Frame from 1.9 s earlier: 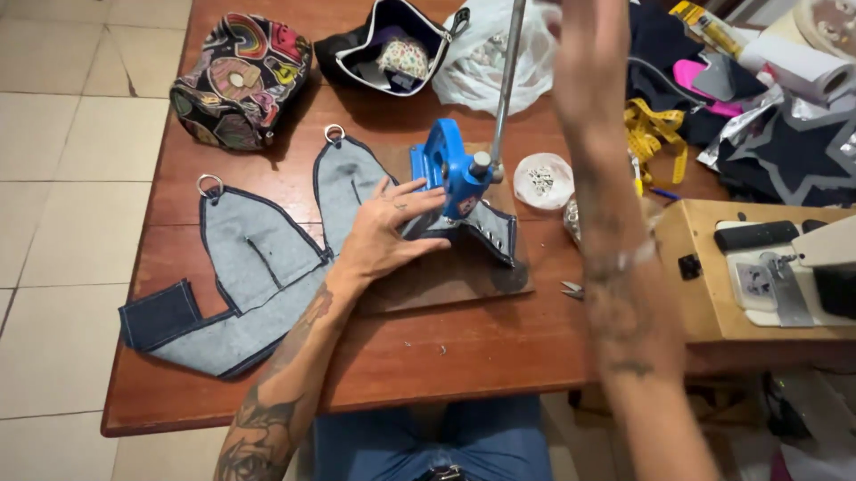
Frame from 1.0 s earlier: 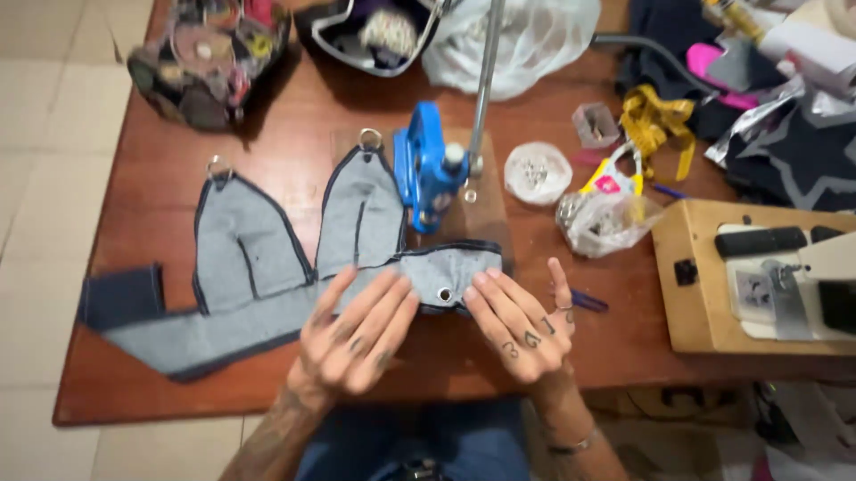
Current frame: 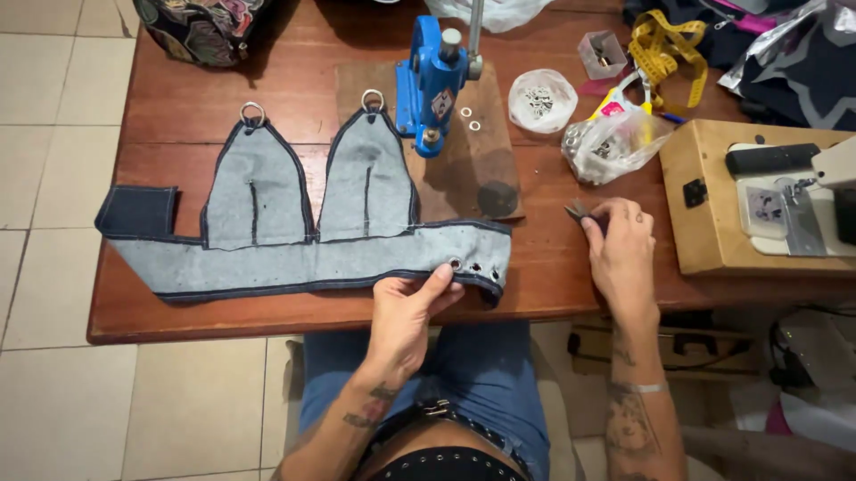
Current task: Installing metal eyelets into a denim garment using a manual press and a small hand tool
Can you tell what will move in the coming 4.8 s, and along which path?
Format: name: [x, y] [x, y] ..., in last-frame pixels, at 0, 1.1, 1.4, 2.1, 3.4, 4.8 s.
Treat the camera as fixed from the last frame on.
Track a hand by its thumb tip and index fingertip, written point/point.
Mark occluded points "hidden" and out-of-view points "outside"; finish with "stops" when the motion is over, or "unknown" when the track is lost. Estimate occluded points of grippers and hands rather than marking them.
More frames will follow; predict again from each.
denim halter top: [316, 249] [323, 243] [323, 245] [322, 243] [344, 266] [363, 286]
purple thread snips: [588, 219] [491, 271] [490, 269] [500, 273] [563, 216] [631, 244]
left hand: [452, 267]/[452, 265] [468, 264]/[468, 261] [466, 266]/[463, 263] [453, 265]/[461, 259] [469, 249]/[472, 250] [432, 243]/[399, 282]
right hand: [586, 221]/[596, 215] [482, 281]/[496, 278] [482, 276]/[493, 279] [496, 275]/[489, 244] [534, 279]/[529, 249] [586, 232]/[599, 278]

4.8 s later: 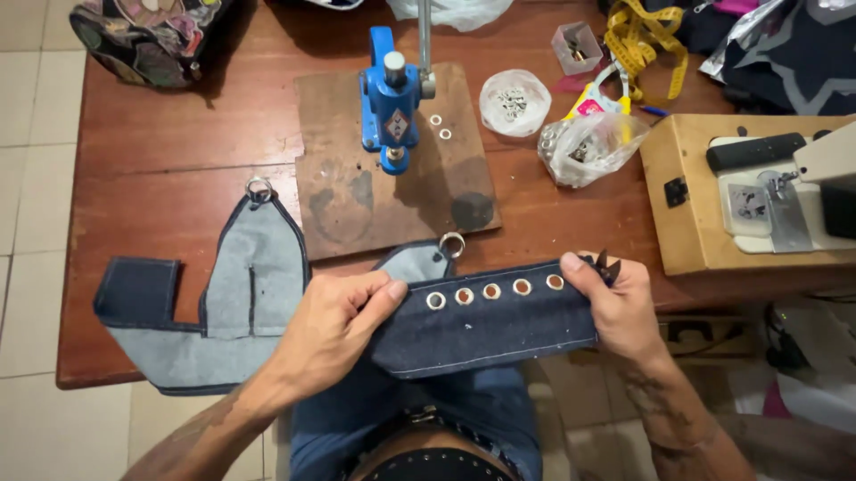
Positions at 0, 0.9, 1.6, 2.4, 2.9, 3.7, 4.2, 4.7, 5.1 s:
denim halter top: [334, 327] [286, 338] [353, 310] [324, 314] [374, 279] [315, 278] stops
purple thread snips: [606, 270] [638, 240] [616, 230] [617, 251] stops
left hand: [402, 279]/[371, 321] [134, 298]/[116, 323] [303, 306]/[305, 286] [443, 275]/[439, 229] [382, 246]/[391, 240] [184, 318]/[204, 304] [380, 425]/[381, 414] [459, 392]/[455, 388] [408, 341]/[406, 336]
right hand: [563, 252]/[579, 299] [608, 225]/[594, 246] [609, 231]/[633, 202] [501, 263]/[500, 249] [514, 255]/[507, 263] [506, 267]/[499, 271] [496, 333]/[500, 280] [523, 341]/[521, 307] [610, 242]/[619, 234]

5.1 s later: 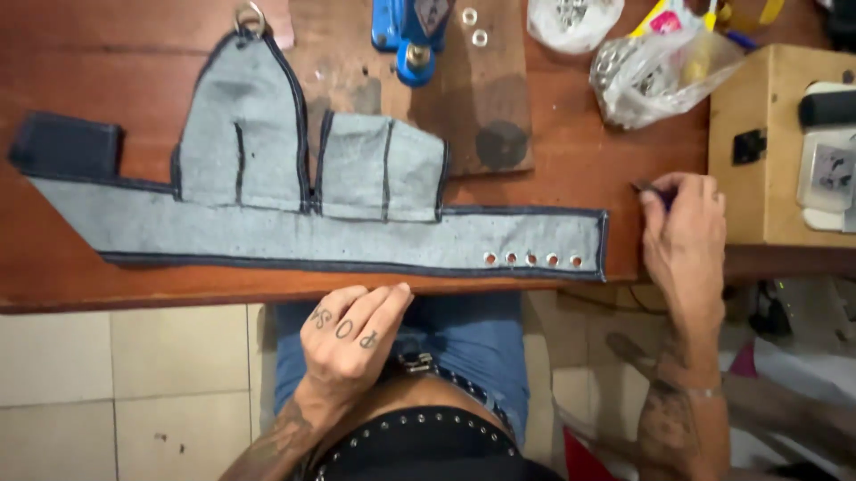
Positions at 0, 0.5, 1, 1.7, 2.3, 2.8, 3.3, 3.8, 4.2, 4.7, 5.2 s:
denim halter top: [313, 216] [313, 216] [313, 216] [298, 213] [297, 210] [301, 209] [303, 211] [306, 210] [307, 210] [308, 213] [298, 234]
purple thread snips: [655, 196] [494, 248] [490, 253] [486, 245] [485, 246] [511, 287] [489, 243] [484, 242] [483, 245] [536, 275] [488, 335]
left hand: [409, 290]/[406, 284] [443, 244]/[444, 226] [450, 248]/[457, 230] [454, 242]/[460, 233] [453, 239]/[458, 236] [453, 239]/[460, 233] [454, 239]/[459, 237] [456, 241]/[460, 238] [455, 240]/[460, 239] [445, 302]/[449, 292] [447, 293]/[456, 296]
right hand: [651, 192]/[664, 183] [478, 254]/[476, 229] [479, 250]/[477, 232] [478, 245]/[480, 225] [496, 259]/[499, 232] [507, 303]/[519, 280] [497, 258]/[507, 242] [492, 257]/[502, 251] [493, 255]/[507, 253] [513, 293]/[520, 261] [508, 300]/[480, 286]

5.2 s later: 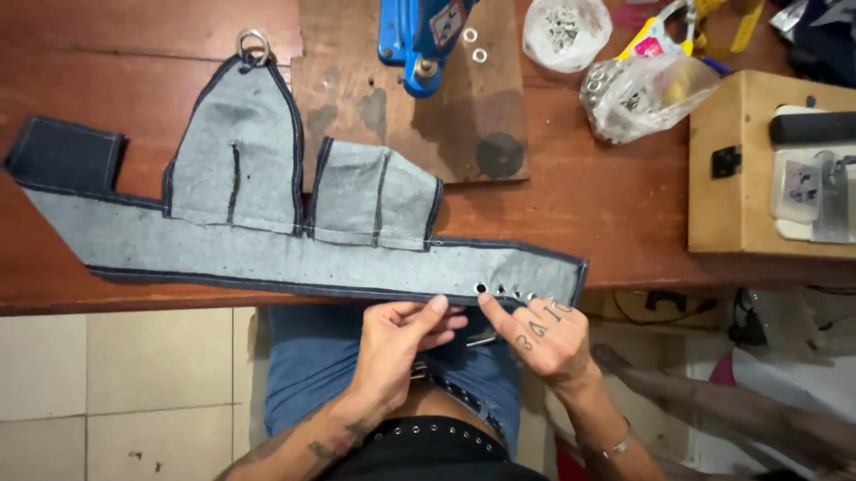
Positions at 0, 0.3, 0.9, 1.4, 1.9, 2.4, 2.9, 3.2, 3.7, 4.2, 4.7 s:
denim halter top: [305, 240] [318, 240] [322, 237] stops
purple thread snips: [490, 339] [497, 321] [512, 288] [502, 279] [506, 279] [499, 276] [500, 277] [505, 282] [504, 280] [502, 277] [526, 287]
left hand: [448, 300]/[456, 304] [468, 279]/[470, 272] [475, 282]/[475, 274] [477, 280]/[469, 262] [472, 282]/[465, 267] [478, 275]/[469, 254] [477, 274]/[467, 253] [474, 272]/[473, 252] stops
right hand: [508, 304]/[482, 292] [516, 304]/[494, 288] [497, 301]/[516, 281] [499, 289]/[509, 276] [499, 289]/[508, 277] [495, 289]/[506, 273] [495, 287]/[503, 276] [497, 296]/[511, 285] [490, 293]/[511, 277] [491, 289]/[512, 288] [506, 296]/[517, 283]

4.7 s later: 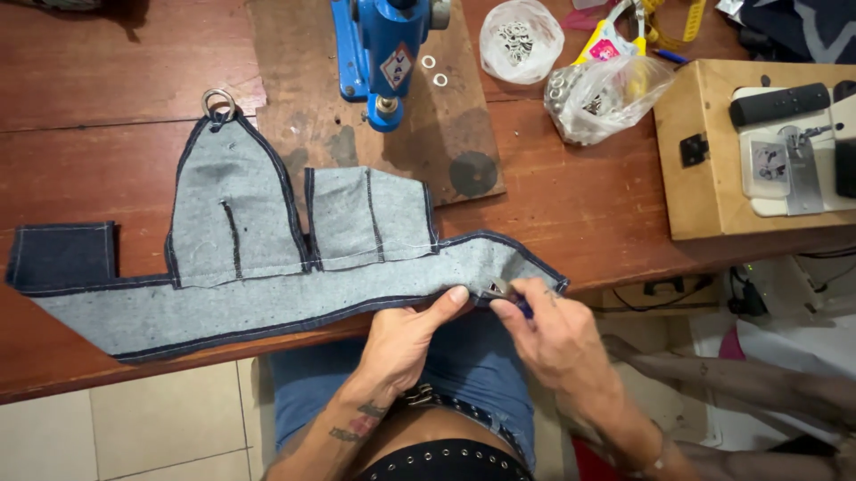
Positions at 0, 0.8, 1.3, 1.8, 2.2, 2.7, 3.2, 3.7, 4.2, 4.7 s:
denim halter top: [310, 275] [316, 273] [320, 270] [321, 272] [326, 272] [333, 274] [339, 278] [328, 279] stops
purple thread snips: [515, 299] [475, 285] [472, 293] [494, 290] [492, 290] [484, 307] [495, 294] [509, 288] [507, 294] [499, 292]
left hand: [463, 294]/[461, 274] [464, 294]/[452, 261] [461, 305]/[450, 264] [465, 299]/[452, 262] [467, 306]/[452, 265] [469, 316]/[454, 263] [473, 307]/[460, 257] [469, 299]/[458, 266] [478, 305]/[459, 268] [472, 300]/[460, 267]
right hand: [497, 311]/[506, 297] [487, 289]/[486, 266] [483, 293]/[481, 282] [504, 306]/[505, 289] [501, 302]/[504, 287] [499, 310]/[494, 294] [504, 303]/[508, 279] [514, 301]/[518, 280] [509, 310]/[517, 293] [504, 304]/[512, 290]

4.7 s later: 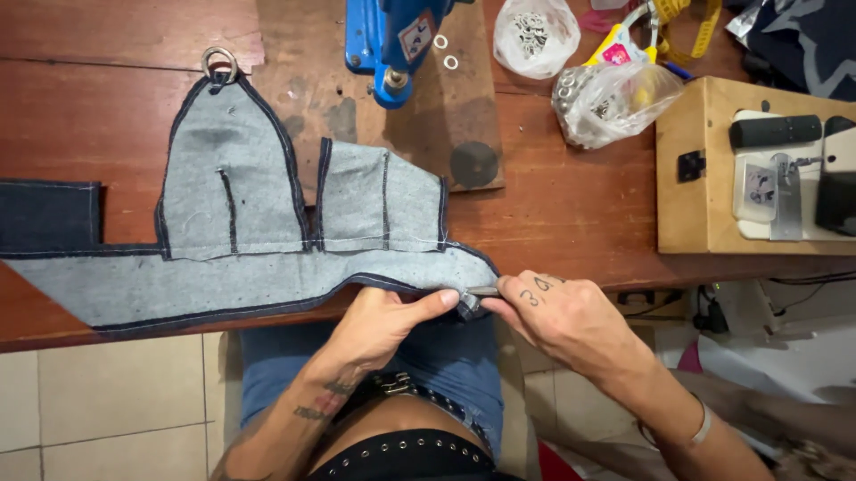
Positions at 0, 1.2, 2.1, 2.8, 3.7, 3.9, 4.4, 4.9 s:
denim halter top: [313, 255] [320, 255] [319, 254] [316, 257] [325, 258] stops
purple thread snips: [488, 291] [497, 286] [481, 293] [496, 303] [485, 301] [480, 312] [472, 311] [515, 301]
left hand: [458, 296]/[448, 260] [457, 298]/[448, 253] [459, 297]/[453, 258] [461, 302]/[461, 272] [459, 313]/[449, 265] [464, 318]/[458, 264] [466, 318]/[464, 261] [469, 312]/[463, 264]
right hand: [492, 304]/[501, 290] [504, 301]/[503, 274] [491, 303]/[498, 294] [497, 321]/[510, 305] [495, 309]/[502, 294] [494, 312]/[490, 291] [484, 311]/[477, 294] [512, 315]/[521, 296]

